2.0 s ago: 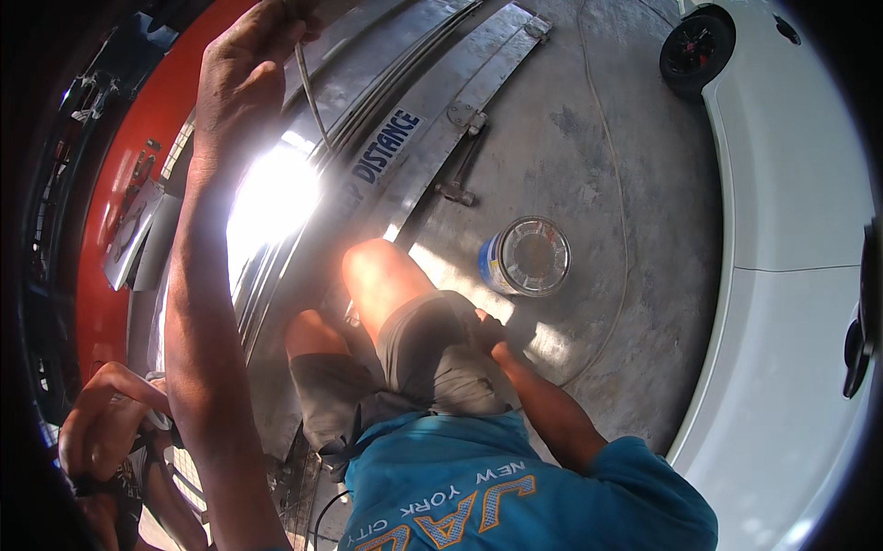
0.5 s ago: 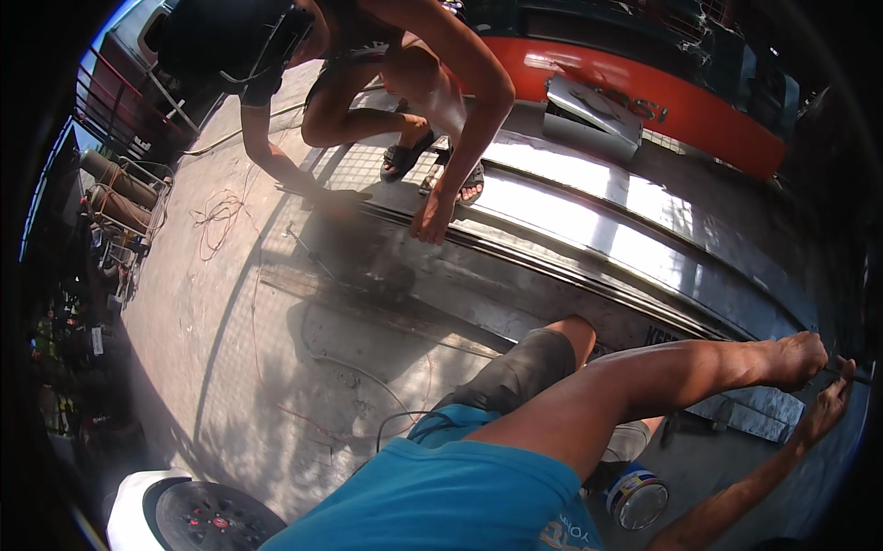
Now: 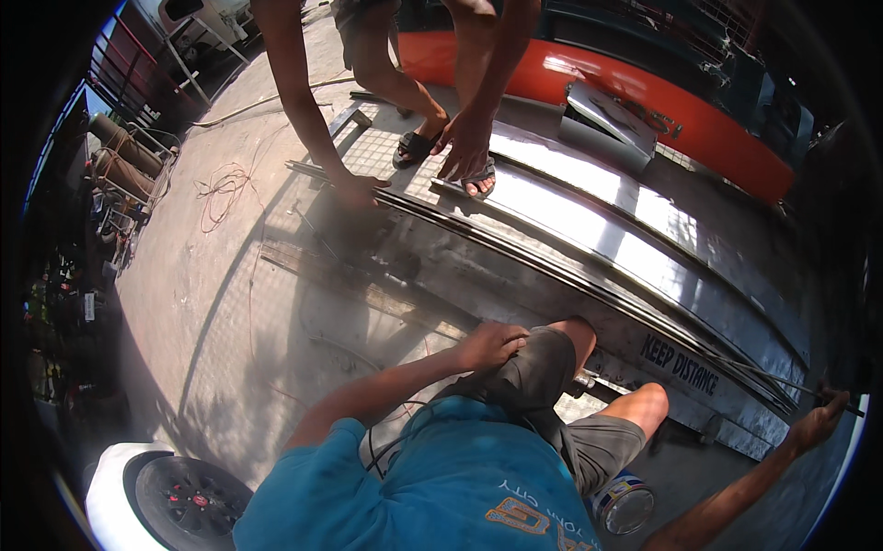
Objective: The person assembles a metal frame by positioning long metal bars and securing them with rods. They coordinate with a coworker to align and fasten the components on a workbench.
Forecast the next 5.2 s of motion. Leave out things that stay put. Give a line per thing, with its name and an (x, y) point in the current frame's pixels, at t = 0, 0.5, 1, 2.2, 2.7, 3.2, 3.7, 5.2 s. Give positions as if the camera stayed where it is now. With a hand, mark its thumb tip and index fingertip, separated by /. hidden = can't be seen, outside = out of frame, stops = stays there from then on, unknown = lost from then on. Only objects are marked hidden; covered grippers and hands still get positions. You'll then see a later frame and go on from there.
thin metal rod with dark end: (789, 386) (790, 375) (807, 384) (810, 368) (803, 375) (807, 356) (782, 365) (816, 387)
thin metal rod with bolt head: (320, 241) (320, 241) (320, 241) hidden hidden hidden (230, 262) (324, 131)
left hand: (523, 344)/(526, 335) (384, 315)/(382, 322) (377, 291)/(373, 295) unknown
right hand: (838, 400)/(836, 386) (850, 384)/(836, 383) unknown

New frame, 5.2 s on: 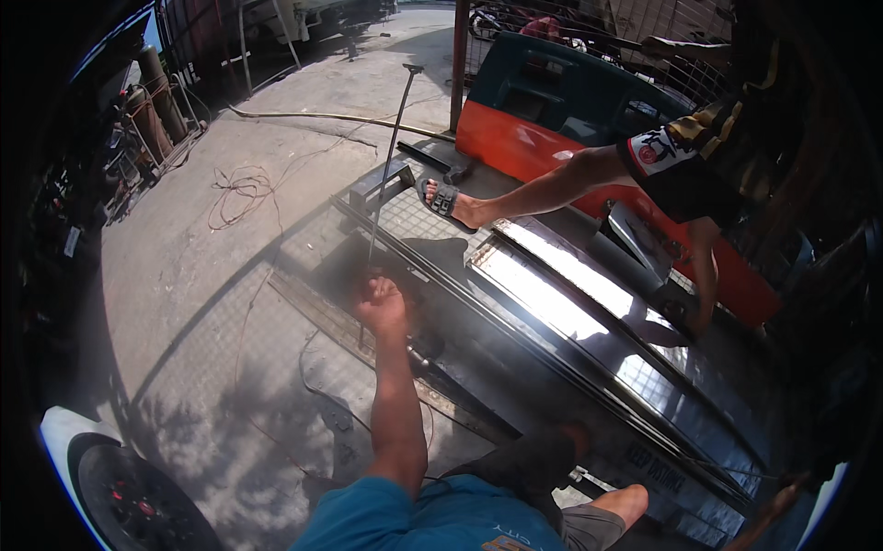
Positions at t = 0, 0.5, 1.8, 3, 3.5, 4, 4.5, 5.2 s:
thin metal rod with dark end: (766, 477) (747, 478) (745, 482) (747, 479) (748, 475) (743, 471) (740, 466) (758, 480)
thin metal rod with bolt head: (385, 179) (417, 339) (429, 395) (401, 322) (339, 302) (292, 290) (218, 184) (276, 141)
left hand: (351, 285)/(366, 282) (310, 343)/(335, 343) (377, 389)/(377, 389) (378, 277)/(389, 298) (345, 274)/(354, 293) (316, 267)/(319, 289) (236, 153)/(243, 176) (267, 103)/(272, 120)
right hand: (807, 480)/(796, 475) (789, 489)/(788, 479) (787, 489)/(780, 485) (785, 494)/(781, 483) (793, 481)/(786, 475) (796, 473)/(787, 473) (802, 467)/(792, 466) (799, 479)/(792, 482)

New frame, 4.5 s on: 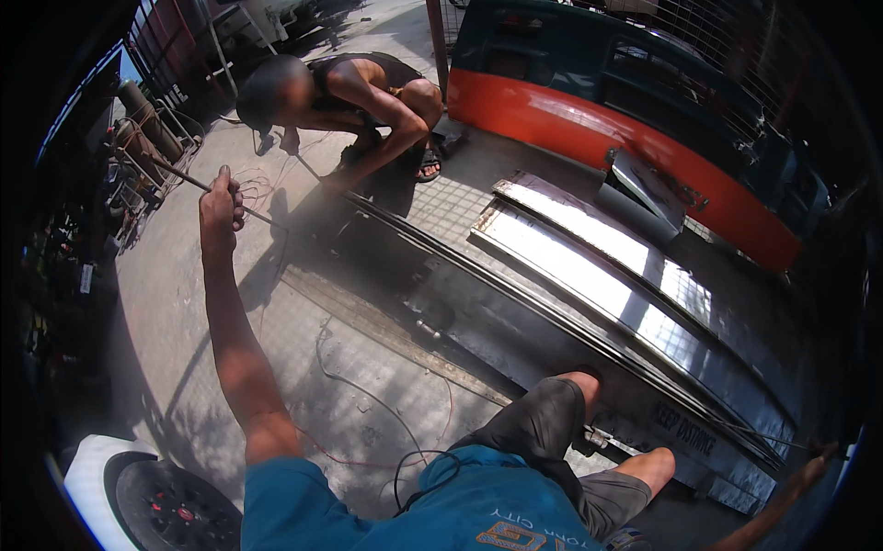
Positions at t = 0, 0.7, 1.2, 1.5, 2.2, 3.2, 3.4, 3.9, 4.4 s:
thin metal rod with dark end: (780, 441) (798, 456) (801, 448) (795, 463) (798, 445) (795, 442) (797, 447) stops
thin metal rod with bolt head: (221, 197) (275, 145) (278, 144) (283, 146) (265, 155) (268, 157) (269, 150) (296, 141) (290, 163)
left hand: (232, 166)/(242, 185) (258, 113)/(267, 127) (262, 109)/(269, 125) (264, 109)/(270, 122) (257, 126)/(267, 141) (266, 131)/(269, 143) (269, 126)/(273, 139) (289, 120)/(295, 133) (279, 141)/(286, 151)

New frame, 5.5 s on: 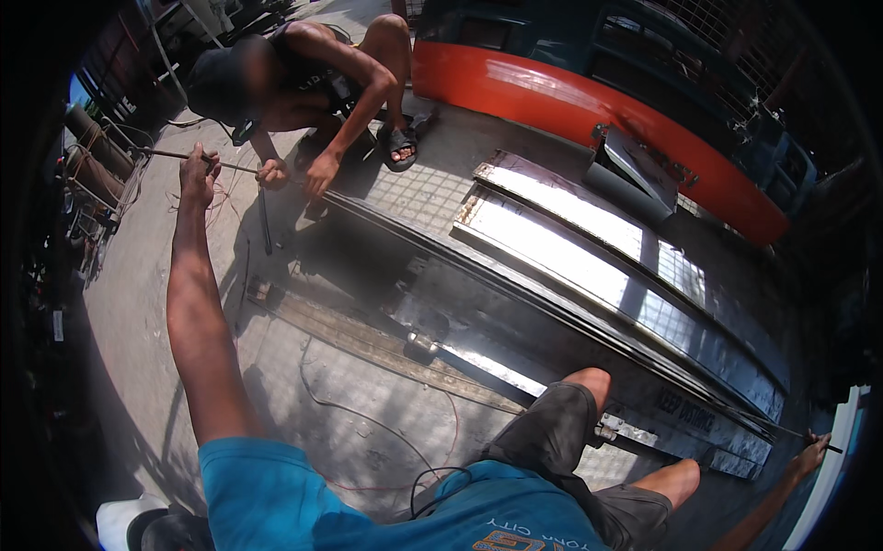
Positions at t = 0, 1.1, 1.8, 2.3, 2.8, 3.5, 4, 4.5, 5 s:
thin metal rod with dark end: (786, 430) (782, 427) (788, 440) (794, 451) (790, 422) (777, 421) (777, 424) stops
thin metal rod with bolt head: (214, 164) (186, 152) (244, 153) (224, 151) (208, 150) (222, 149) (214, 149) (224, 152) (226, 149)
left hand: (198, 141)/(208, 148) (245, 166)/(242, 167) (185, 116)/(187, 109) unknown
right hand: (829, 435)/(823, 432) (821, 436)/(816, 429) (821, 441)/(812, 439) (823, 447)/(807, 449) (831, 424)/(819, 424) (817, 435)/(820, 420) unknown

